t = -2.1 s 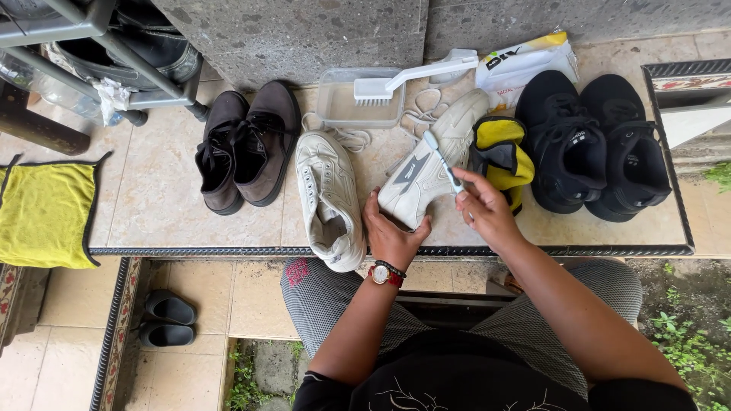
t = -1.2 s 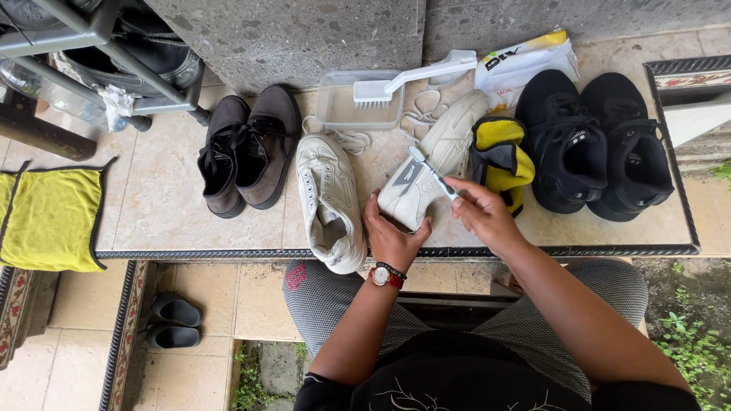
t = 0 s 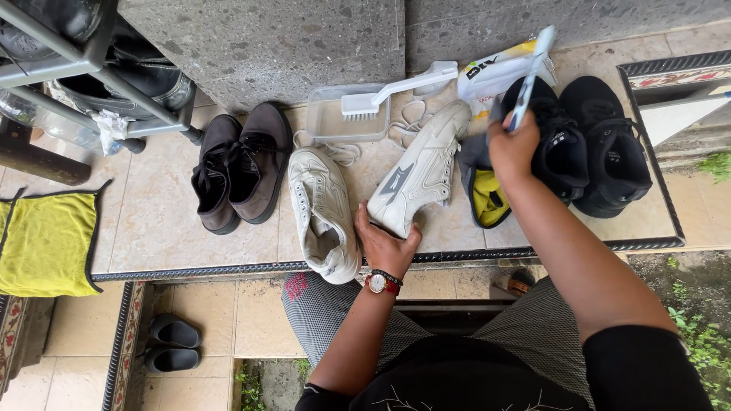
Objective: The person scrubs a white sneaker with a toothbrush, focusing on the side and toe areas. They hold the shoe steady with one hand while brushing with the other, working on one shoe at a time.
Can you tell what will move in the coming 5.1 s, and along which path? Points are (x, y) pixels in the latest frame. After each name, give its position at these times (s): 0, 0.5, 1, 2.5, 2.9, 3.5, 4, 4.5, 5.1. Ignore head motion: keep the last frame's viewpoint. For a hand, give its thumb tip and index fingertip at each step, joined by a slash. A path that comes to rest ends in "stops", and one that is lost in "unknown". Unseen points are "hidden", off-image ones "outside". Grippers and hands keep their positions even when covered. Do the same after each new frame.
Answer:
light blue toothbrush: (529, 82) (502, 73) (489, 72) (495, 81) (488, 83) (490, 84) (494, 78) (490, 84) (500, 88)
yellow and gray cloth: (485, 186) (475, 171) (475, 176) (476, 181) stops
right hand: (497, 121)/(506, 125) (479, 97)/(481, 86) (472, 94)/(469, 89) (475, 105)/(478, 104) (469, 111)/(471, 110) (467, 112)/(468, 108) (471, 105)/(473, 103) (468, 111)/(467, 109) (474, 113)/(478, 109)

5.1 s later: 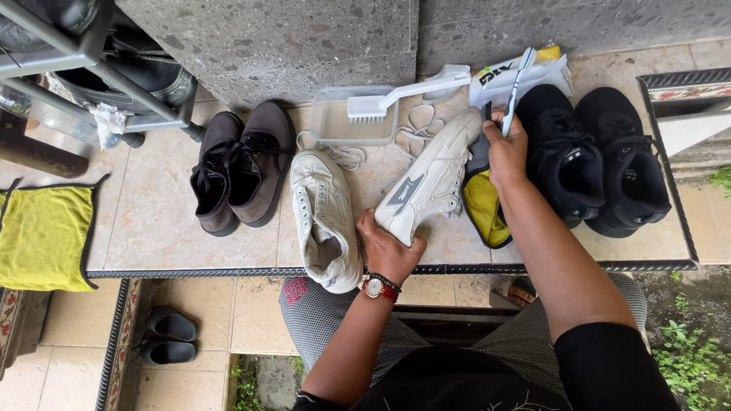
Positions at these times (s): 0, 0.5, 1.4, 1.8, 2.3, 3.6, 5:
light blue toothbrush: (514, 94) (518, 84) (500, 88) (499, 87) (504, 88) (476, 102) (476, 90)
right hand: (485, 119)/(489, 114) (490, 113)/(495, 109) (481, 104)/(486, 110) (480, 104)/(484, 106) (485, 107)/(489, 109) (464, 128)/(467, 112) (470, 117)/(466, 102)

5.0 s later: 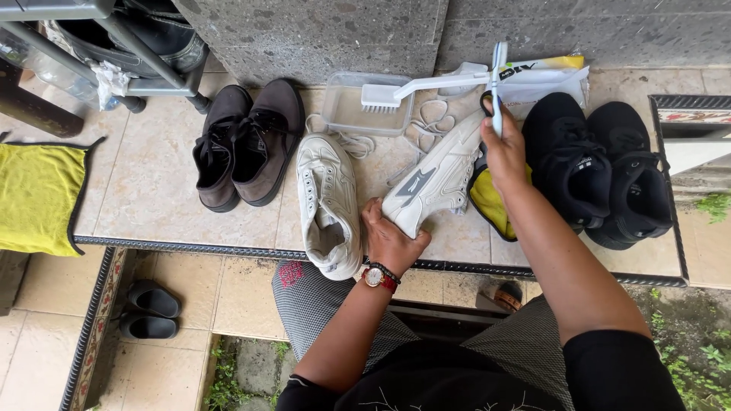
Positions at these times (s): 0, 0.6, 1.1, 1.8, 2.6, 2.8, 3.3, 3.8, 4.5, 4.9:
light blue toothbrush: (496, 91) (518, 74) (511, 77) (491, 91) (515, 77) (517, 75) (534, 79) (512, 81) (481, 88) (484, 91)
right hand: (486, 118)/(484, 102) (494, 97)/(493, 93) (489, 109)/(487, 103) (467, 126)/(465, 123) (496, 99)/(502, 101) (493, 102)/(505, 104) (501, 96)/(505, 92) (489, 103)/(483, 104) (465, 120)/(467, 115) (465, 116)/(468, 108)

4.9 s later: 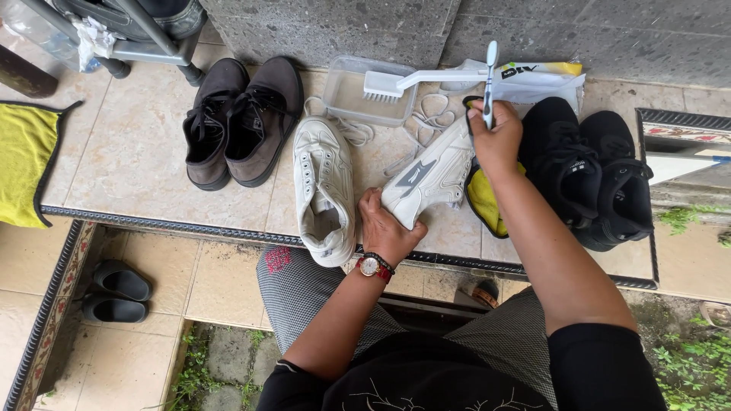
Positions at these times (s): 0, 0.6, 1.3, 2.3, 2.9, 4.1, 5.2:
light blue toothbrush: (489, 88) (497, 96) (500, 93) (459, 120) (487, 80) (466, 95) (417, 145)
yellow and gray cloth: (483, 190) (483, 189) (485, 186) (508, 177) (488, 185) (487, 193) (500, 176)
right hand: (468, 111)/(472, 103) (478, 118)/(487, 105) (486, 113)/(490, 102) (446, 151)/(452, 142) (481, 103)/(475, 101) (464, 118)/(464, 115) (422, 163)/(422, 156)

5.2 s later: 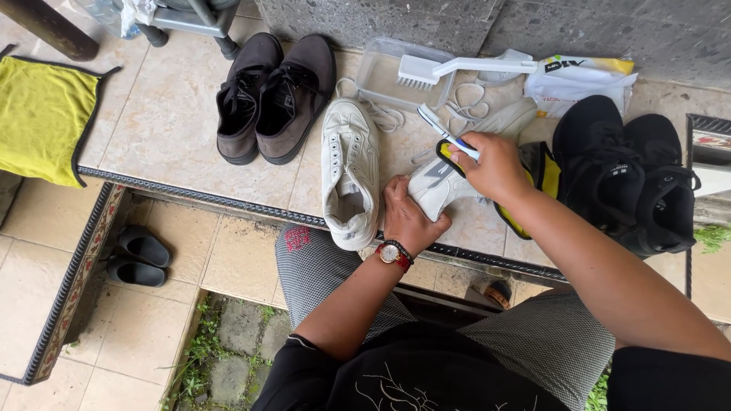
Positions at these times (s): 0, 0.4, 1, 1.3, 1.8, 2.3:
light blue toothbrush: (450, 135) (451, 142) (451, 137) (462, 134) (471, 133) (479, 128)
yellow and gray cloth: (535, 174) (535, 173) (534, 173) (534, 173) (515, 200) (515, 203)
right hand: (453, 154)/(454, 147) (453, 161)/(455, 149) (453, 161)/(448, 154) (459, 155)/(458, 150) (463, 151)/(466, 145) (471, 142)/(476, 137)

